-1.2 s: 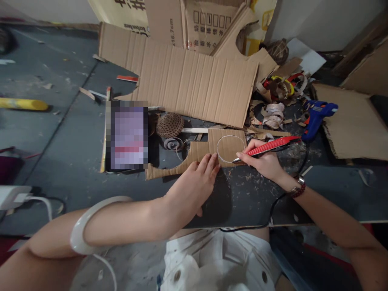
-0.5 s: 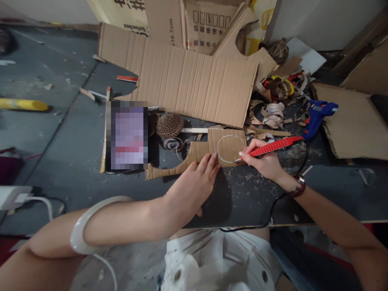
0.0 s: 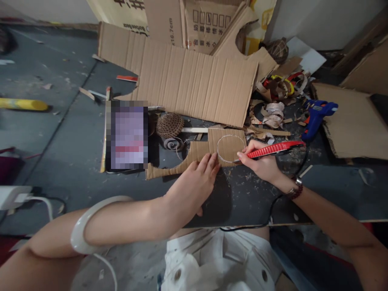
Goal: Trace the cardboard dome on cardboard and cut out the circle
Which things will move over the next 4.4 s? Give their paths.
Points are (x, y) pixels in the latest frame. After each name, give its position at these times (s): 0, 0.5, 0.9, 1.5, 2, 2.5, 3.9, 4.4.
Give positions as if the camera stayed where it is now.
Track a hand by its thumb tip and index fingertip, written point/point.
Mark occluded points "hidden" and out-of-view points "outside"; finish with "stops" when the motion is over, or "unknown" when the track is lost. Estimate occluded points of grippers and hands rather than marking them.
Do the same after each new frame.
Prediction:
red utility knife: (272, 150) (274, 146) (274, 147) (272, 144) (274, 150) (273, 141) stops
right hand: (237, 154)/(248, 160) (240, 151)/(250, 158) (241, 151)/(250, 158) (239, 152)/(250, 157) (239, 153)/(250, 158) (240, 150)/(251, 154) (243, 148)/(253, 152) (243, 149)/(253, 152)

